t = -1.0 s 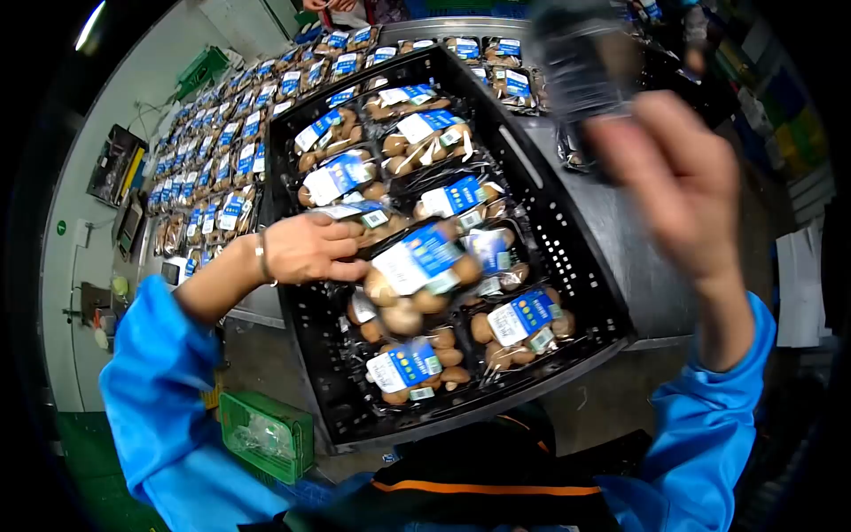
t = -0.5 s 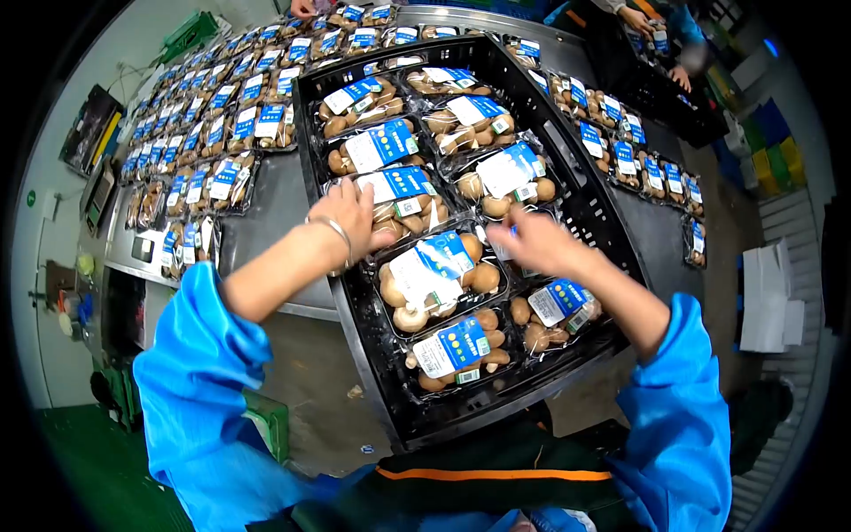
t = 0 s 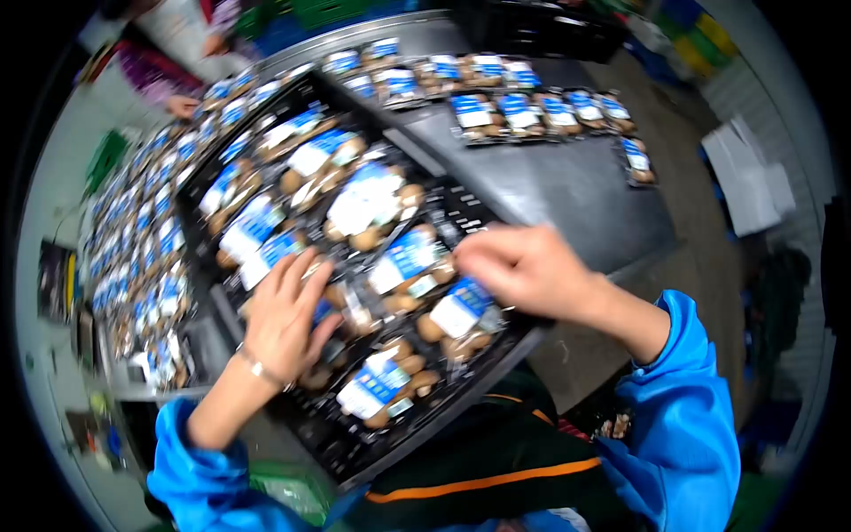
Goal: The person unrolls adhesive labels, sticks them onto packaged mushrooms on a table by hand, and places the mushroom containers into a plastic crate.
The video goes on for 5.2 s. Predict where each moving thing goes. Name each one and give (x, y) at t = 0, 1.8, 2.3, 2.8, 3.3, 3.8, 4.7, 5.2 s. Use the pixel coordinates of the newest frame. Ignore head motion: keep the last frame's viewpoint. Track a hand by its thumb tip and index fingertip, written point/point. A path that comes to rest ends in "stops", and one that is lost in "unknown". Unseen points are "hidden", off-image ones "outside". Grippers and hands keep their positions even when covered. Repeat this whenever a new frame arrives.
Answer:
mushroom pack with blue label: (323, 323) (487, 265) (385, 235) (394, 240) (394, 253) (400, 259) (407, 261) (407, 261)
mushroom pack with blue label: hidden (685, 139) (400, 438) (446, 320) (458, 319) stops
mushroom pack with blue label: hidden hidden hidden (330, 401) (363, 397) (363, 397) (373, 406) (382, 404)
mushroom pack with blue label: hidden hidden hidden (309, 337) (316, 335) (318, 331) (340, 310) (340, 310)
left hand: (327, 308)/(324, 255) (385, 304)/(393, 283) (385, 295)/(407, 275) (317, 395)/(304, 346) (314, 374)/(316, 338) (275, 339)/(277, 315) (320, 415)/(367, 418) (357, 441)/(390, 431)
right hand: (475, 263)/(475, 249) (764, 208)/(758, 181) (450, 522)/(452, 495) (494, 297)/(481, 277) (403, 269)/(414, 249) (379, 282)/(364, 245) (406, 438)/(399, 422) (412, 500)/(411, 495)

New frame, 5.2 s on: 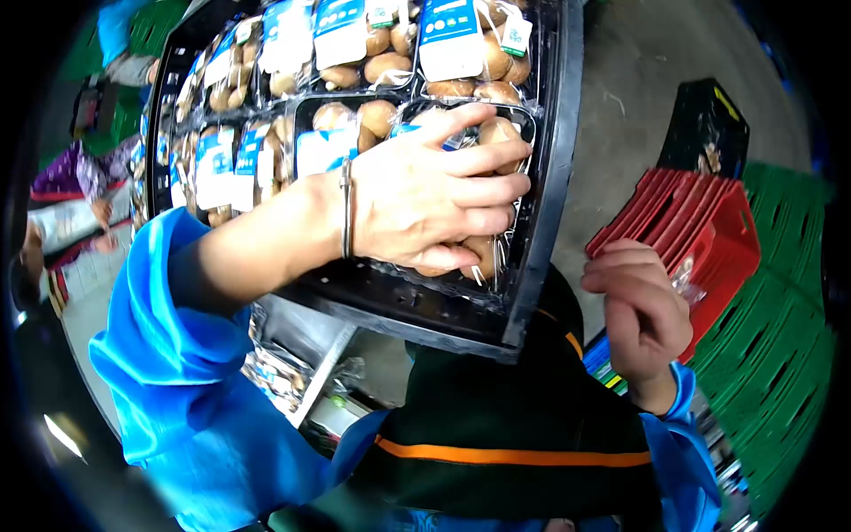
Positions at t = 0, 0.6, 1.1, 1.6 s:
black plastic crate: (366, 146) (385, 124) (384, 113) (356, 102)
mushroom pack with blue label: (465, 186) (448, 194) (430, 201) (442, 185)
left hand: (470, 260)/(502, 209) (452, 260)/(499, 193) (476, 248)/(506, 173) (181, 98)/(158, 97)
right hand: (607, 291)/(604, 278) (505, 326)/(537, 277) (507, 321)/(543, 275) (516, 98)/(541, 100)

